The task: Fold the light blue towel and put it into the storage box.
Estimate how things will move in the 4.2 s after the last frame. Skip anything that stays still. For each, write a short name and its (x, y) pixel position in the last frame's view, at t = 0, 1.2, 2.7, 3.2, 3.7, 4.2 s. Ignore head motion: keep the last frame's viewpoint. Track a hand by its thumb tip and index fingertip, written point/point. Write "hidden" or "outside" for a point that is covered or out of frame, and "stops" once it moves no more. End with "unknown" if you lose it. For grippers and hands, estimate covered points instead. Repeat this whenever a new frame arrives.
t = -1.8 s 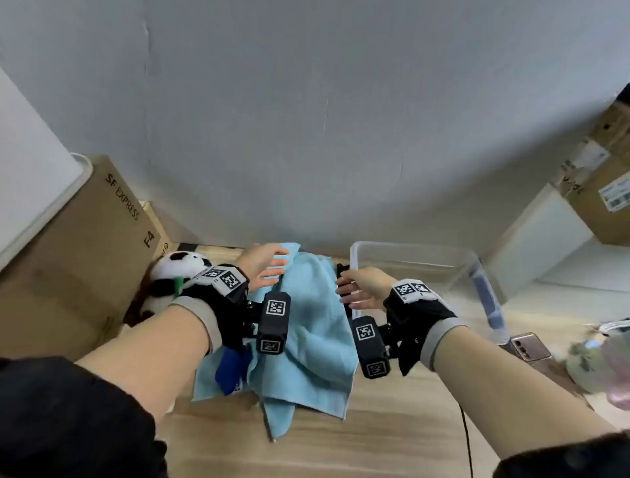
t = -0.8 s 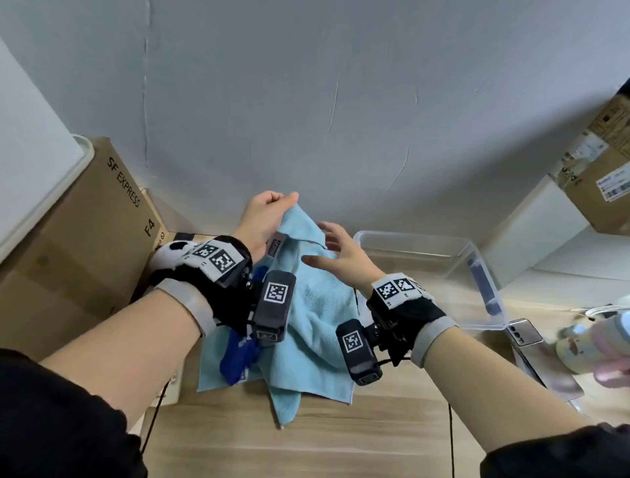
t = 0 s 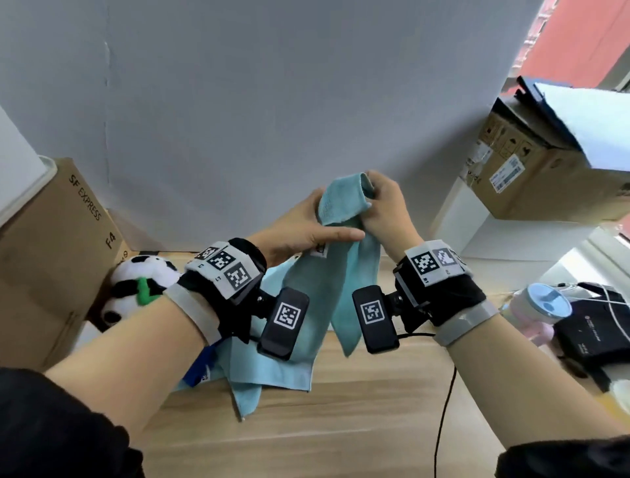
light blue towel: (335, 266) (419, 299) (398, 438) (389, 433) stops
left hand: (367, 238)/(355, 197) (368, 205)/(377, 212) (316, 388)/(319, 394) (319, 389)/(320, 391) (318, 383)/(315, 389) (325, 386)/(322, 402)
right hand: (349, 203)/(354, 201) (518, 272)/(505, 275) (482, 420)/(488, 440) (466, 396)/(460, 406) (457, 394)/(460, 400) (454, 419)/(461, 429)

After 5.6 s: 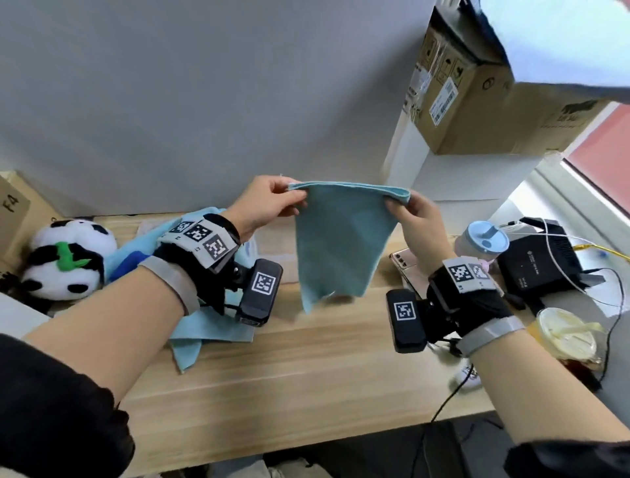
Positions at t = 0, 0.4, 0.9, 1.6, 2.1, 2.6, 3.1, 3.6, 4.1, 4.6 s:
light blue towel: (343, 239) (339, 291) (325, 362) (325, 367) (324, 367) (324, 368) (325, 367) (324, 368) (324, 366) (319, 359)
left hand: (303, 194)/(309, 192) (303, 287)/(295, 284) (290, 427)/(300, 423) (281, 308)/(285, 306) (299, 305)/(298, 309) (289, 307)/(286, 309) (291, 321)/(283, 323) (290, 351)/(286, 359) (289, 345)/(279, 343) (281, 357)/(270, 360)
right hand: (388, 199)/(381, 193) (378, 286)/(366, 281) (359, 427)/(353, 418) (365, 314)/(364, 318) (351, 307)/(356, 306) (345, 305)/(356, 306) (352, 311)/(357, 322) (354, 344)/(359, 347) (352, 330)/(357, 332) (350, 342)/(360, 359)

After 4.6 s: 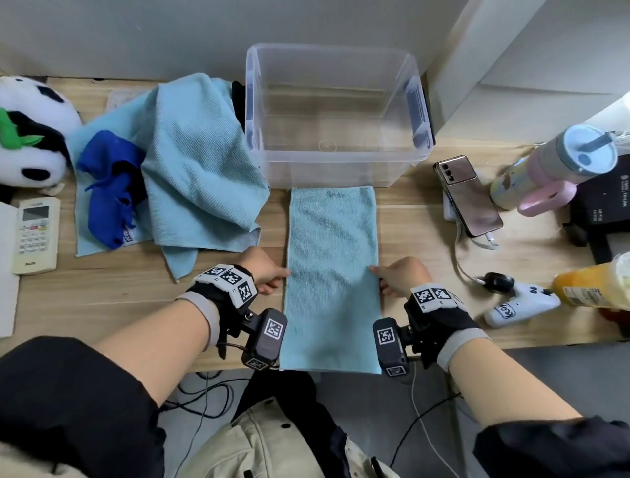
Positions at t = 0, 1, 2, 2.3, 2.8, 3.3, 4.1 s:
light blue towel: (332, 279) (338, 266) (335, 254) (333, 256) (331, 246) (329, 254) (327, 255)
left hand: (290, 274)/(276, 277) (297, 317)/(309, 308) (299, 291)/(294, 294) (296, 293)/(289, 291) (308, 264)/(304, 254) (295, 271)/(290, 264) (291, 275)/(289, 269)
right hand: (370, 266)/(379, 285) (382, 310)/(386, 311) (373, 287)/(380, 292) (362, 292)/(368, 284) (345, 294)/(340, 290) (358, 276)/(364, 274) (325, 308)/(320, 275)

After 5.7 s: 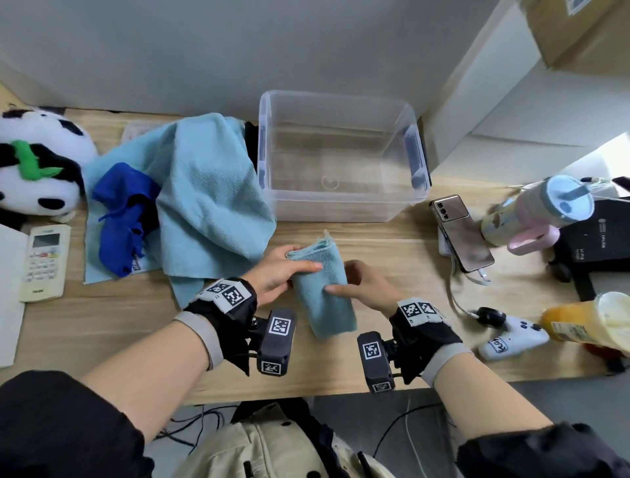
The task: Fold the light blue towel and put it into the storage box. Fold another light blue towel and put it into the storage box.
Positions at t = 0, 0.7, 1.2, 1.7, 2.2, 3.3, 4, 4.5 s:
light blue towel: (324, 287) (312, 180) (305, 159) (292, 175) stops
light blue towel: (213, 197) (213, 197) (213, 197) (213, 197) (213, 197) (235, 202) (309, 144) (367, 235)
left hand: (322, 269)/(317, 251) (291, 127)/(292, 117) (268, 148)/(257, 126) (268, 148)/(254, 128) (235, 167)/(237, 160) (148, 209)/(155, 195) (183, 69)/(198, 5) (337, 233)/(357, 213)
right hand: (325, 289)/(335, 269) (317, 168)/(310, 160) (313, 145)/(314, 149) (299, 151)/(301, 155) (319, 149)/(312, 153) (230, 215)/(234, 221) (313, 31)/(334, 36) (375, 146)/(393, 152)

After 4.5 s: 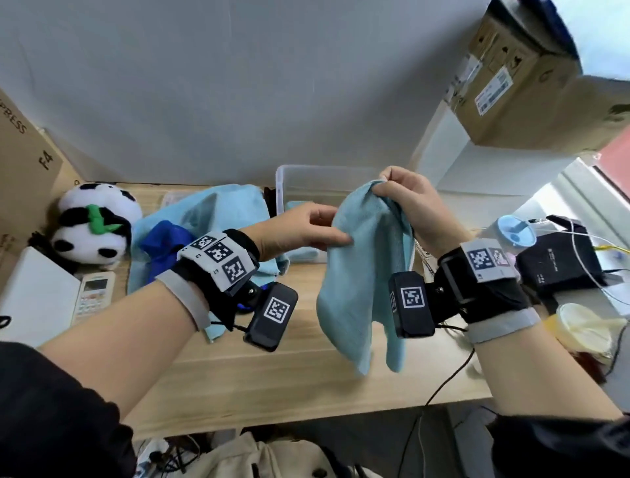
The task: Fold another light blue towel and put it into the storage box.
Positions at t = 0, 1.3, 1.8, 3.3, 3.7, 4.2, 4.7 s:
light blue towel: (364, 271) (369, 254) (351, 290) (345, 340) (345, 342) (345, 342) (336, 323)
left hand: (351, 242)/(362, 232) (289, 190)/(291, 193) (282, 263)/(283, 263) (291, 300)/(288, 297) (282, 298)/(285, 303) (276, 325)/(273, 325) (357, 287)/(356, 256)
right hand: (370, 188)/(381, 190) (478, 203)/(472, 211) (433, 275)/(424, 282) (428, 320)/(423, 323) (424, 320)/(418, 329) (410, 339)/(419, 349) (356, 305)/(361, 294)

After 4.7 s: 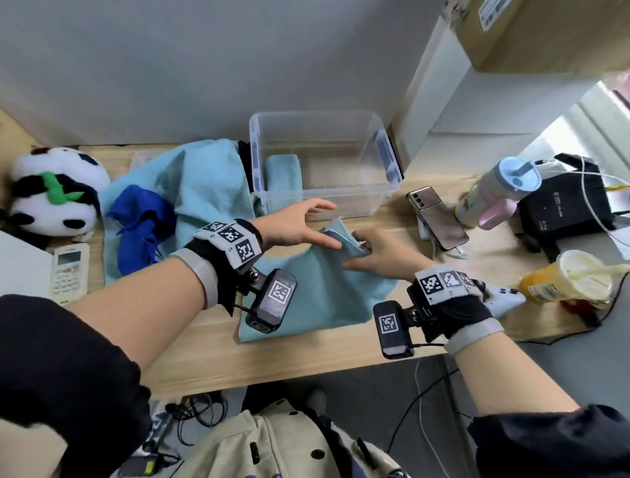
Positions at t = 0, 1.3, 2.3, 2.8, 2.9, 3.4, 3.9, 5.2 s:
light blue towel: (323, 284) (348, 164) (320, 296) (323, 293) (323, 292) stops
left hand: (337, 246)/(338, 214) (290, 112)/(296, 112) (279, 324)/(279, 331) (289, 311)/(285, 307) (287, 310)/(283, 308) (285, 312)/(279, 305) (285, 313)/(277, 304) (281, 300)/(284, 293)
right hand: (339, 266)/(345, 254) (387, 112)/(390, 113) (333, 332)/(337, 337) (345, 321)/(345, 323) (344, 318)/(347, 316) (352, 288)/(359, 284) (320, 258)/(315, 256) (332, 344)/(326, 330)

